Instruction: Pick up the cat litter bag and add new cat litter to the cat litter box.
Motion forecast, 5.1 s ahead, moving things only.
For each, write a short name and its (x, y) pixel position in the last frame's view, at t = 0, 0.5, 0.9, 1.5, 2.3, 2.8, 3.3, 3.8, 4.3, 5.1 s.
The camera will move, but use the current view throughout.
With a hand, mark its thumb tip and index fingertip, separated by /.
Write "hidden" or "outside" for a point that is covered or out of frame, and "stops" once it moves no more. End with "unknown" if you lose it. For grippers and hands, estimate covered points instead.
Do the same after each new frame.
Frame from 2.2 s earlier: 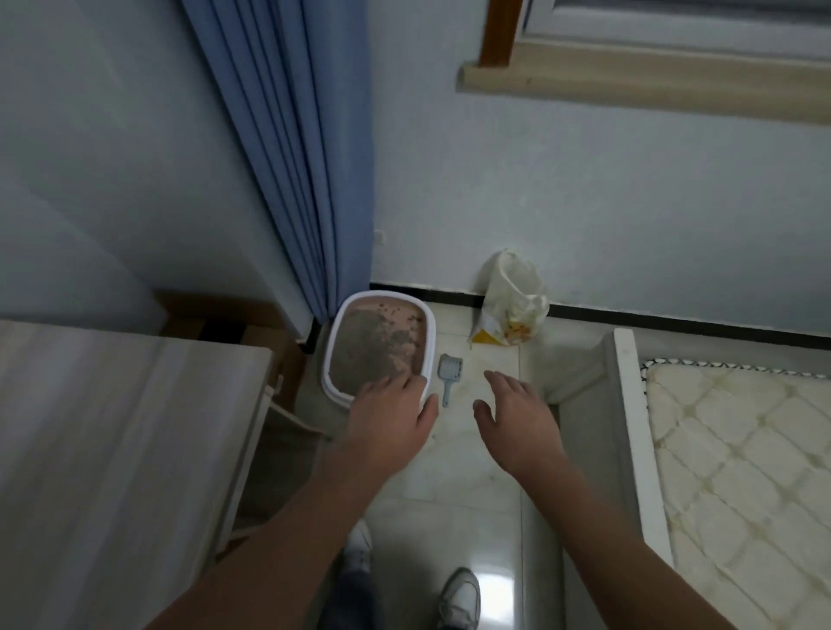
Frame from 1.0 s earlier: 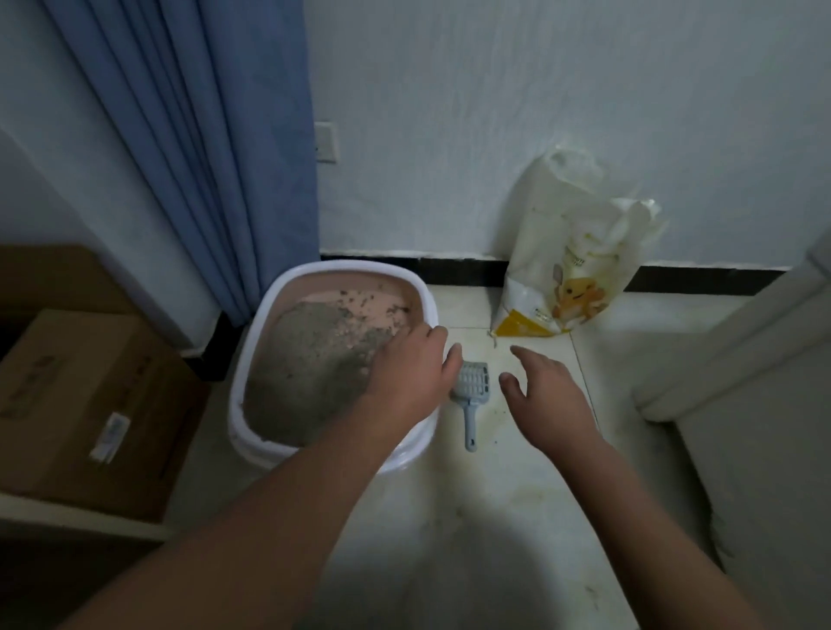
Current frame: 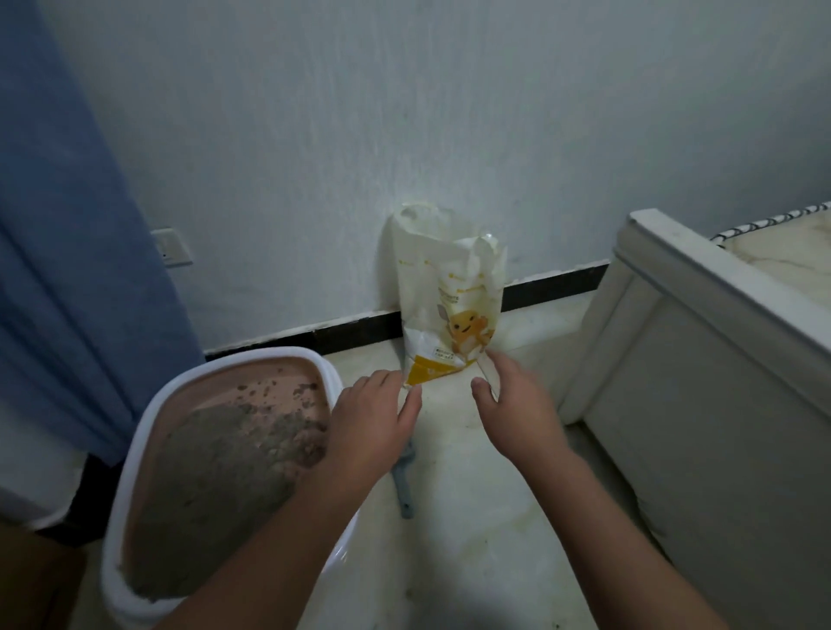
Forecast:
white and yellow cat litter bag: (448, 294) (448, 294) (448, 294) (448, 303) (512, 419) (516, 443) (500, 424) (481, 419) (473, 404) (429, 403)
left hand: (415, 382)/(405, 369) (485, 355)/(471, 351) (478, 291)/(456, 291) (439, 268)/(438, 271) (537, 373)/(526, 381) (598, 452)/(585, 435) (622, 495)/(629, 493) (483, 445)/(506, 432) (468, 452)/(498, 457) (451, 391)/(460, 400)
right hand: (478, 373)/(489, 343) (556, 355)/(565, 331) (516, 301)/(522, 285) (490, 295)/(488, 303) (578, 364)/(579, 383) (592, 474)/(593, 450) (530, 530)/(555, 499) (518, 540)/(560, 483) (497, 528)/(563, 483) (520, 449)/(520, 458)

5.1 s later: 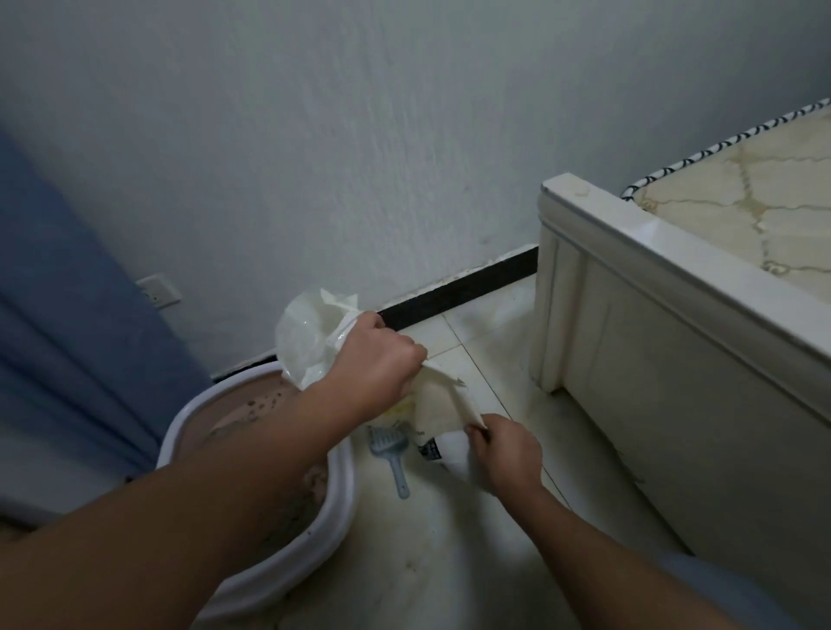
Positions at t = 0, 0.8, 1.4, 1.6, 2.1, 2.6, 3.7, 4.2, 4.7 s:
white and yellow cat litter bag: (396, 390) (331, 471) (314, 452) (314, 447) (317, 448) (275, 430) (278, 442) (275, 446) (278, 452)
left hand: (388, 375)/(390, 381) (289, 424)/(291, 412) (257, 405)/(270, 388) (251, 400)/(260, 399) (267, 410)/(266, 399) (212, 395)/(217, 395) (212, 409)/(217, 399) (198, 433)/(188, 432) (190, 425)/(196, 427)
right hand: (474, 418)/(479, 427) (422, 415)/(427, 434) (395, 390)/(387, 395) (391, 389)/(386, 394) (370, 384)/(369, 392) (309, 351)/(313, 359) (311, 372)/(313, 384) (292, 378)/(296, 383) (287, 382)/(289, 379)

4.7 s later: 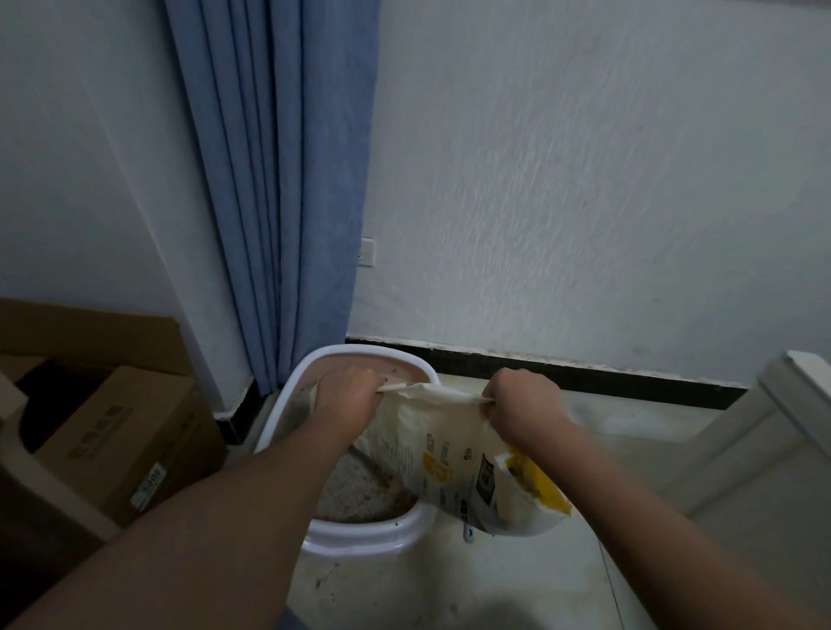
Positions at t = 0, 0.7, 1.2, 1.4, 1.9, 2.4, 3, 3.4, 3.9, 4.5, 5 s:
white and yellow cat litter bag: (444, 452) (441, 454) (457, 463) (468, 472) (483, 491) (477, 497) (459, 491) (455, 496) (467, 491) (502, 499) (531, 507)
left hand: (377, 385)/(376, 387) (390, 381)/(390, 373) (413, 384)/(429, 369) (431, 393)/(438, 380) (469, 425)/(460, 418) (472, 427)/(459, 422) (451, 417)/(438, 378) (399, 452)/(395, 385) (398, 422)/(382, 435) (437, 409)/(417, 410) (482, 410)/(459, 405)
right hand: (490, 401)/(488, 399) (502, 411)/(503, 424) (533, 439)/(524, 448) (545, 457)/(540, 473) (569, 496)/(555, 506) (512, 468)/(520, 433) (474, 429)/(471, 437) (479, 430)/(474, 432) (493, 427)/(490, 426) (544, 440)/(552, 459) (579, 454)/(574, 458)

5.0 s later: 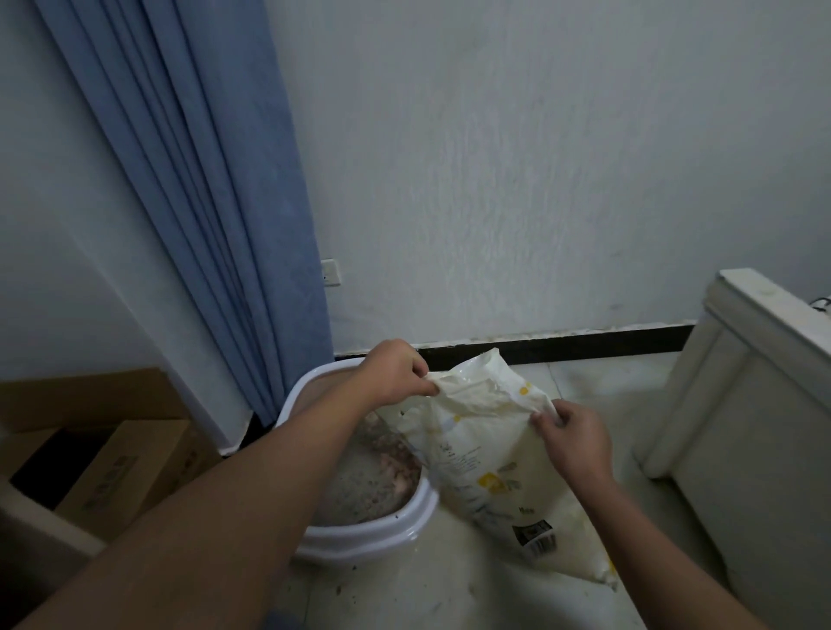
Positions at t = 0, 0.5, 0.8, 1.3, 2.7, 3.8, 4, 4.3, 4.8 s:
white and yellow cat litter bag: (496, 468) (529, 475) (556, 478) (594, 492) (596, 474) (543, 338) (540, 339) (545, 341) (542, 351)
left hand: (435, 388)/(414, 388) (487, 380)/(471, 382) (534, 375)/(515, 376) (610, 396)/(595, 397) (536, 406)/(519, 406) (498, 290)/(493, 294) (497, 294)/(494, 299) (504, 303)/(498, 311) (482, 322)/(483, 330)
right hand: (535, 409)/(533, 415) (579, 431)/(575, 433) (617, 438)/(612, 436) (664, 460)/(664, 452) (667, 457)/(665, 476) (595, 318)/(596, 324) (583, 321)/(581, 327) (589, 328)/(585, 332) (599, 341)/(601, 340)

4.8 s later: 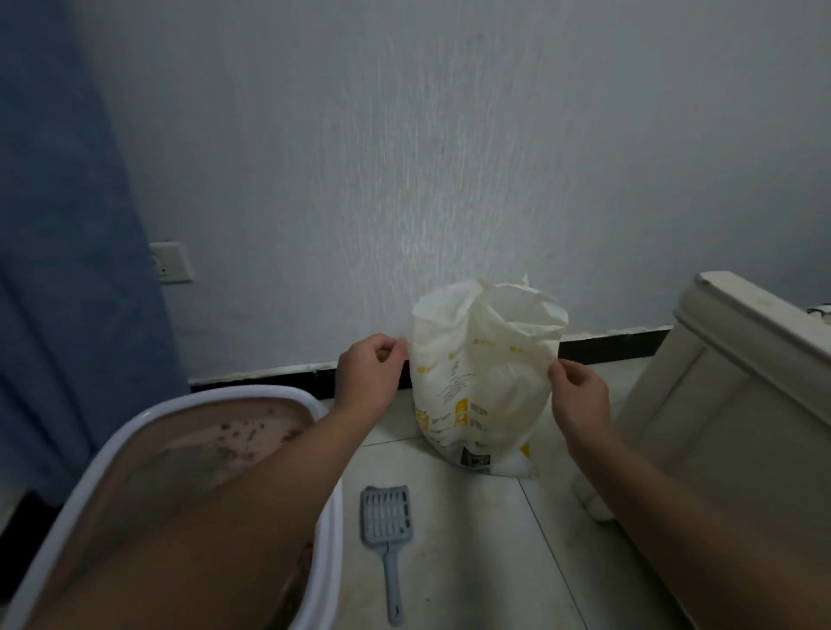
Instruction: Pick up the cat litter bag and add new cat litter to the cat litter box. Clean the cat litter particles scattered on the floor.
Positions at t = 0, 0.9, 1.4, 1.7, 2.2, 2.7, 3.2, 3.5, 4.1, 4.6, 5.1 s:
left hand: (402, 338)/(404, 350) (321, 617)/outside (349, 608)/(330, 619) (425, 586)/(404, 587) (492, 598)/(469, 585) outside outside outside outside outside outside
right hand: (554, 363)/(554, 359) (381, 575)/(387, 538) (399, 608)/(401, 558) (488, 585)/(490, 537) (593, 603)/(589, 567) outside outside outside outside outside outside

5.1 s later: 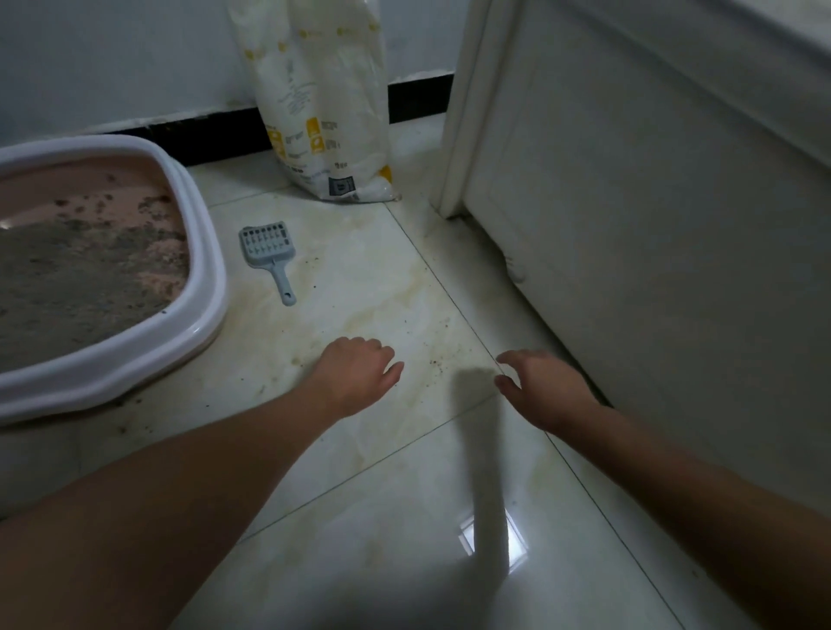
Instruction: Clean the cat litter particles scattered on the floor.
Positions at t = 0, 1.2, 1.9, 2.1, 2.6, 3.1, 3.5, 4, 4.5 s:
left hand: (403, 354)/(382, 356) (347, 335)/(390, 342) (353, 343)/(395, 347) (367, 345)/(409, 344) (364, 349)/(401, 345) (357, 341)/(401, 342) (353, 338)/(401, 339) (369, 344)/(413, 341) (349, 335)/(393, 329)
right hand: (496, 372)/(498, 354) (436, 360)/(434, 362) (414, 361)/(413, 368) (393, 368)/(395, 373) (415, 354)/(414, 353) (445, 359)/(442, 363) (445, 357)/(439, 362) (394, 377)/(388, 374) (439, 348)/(440, 338)

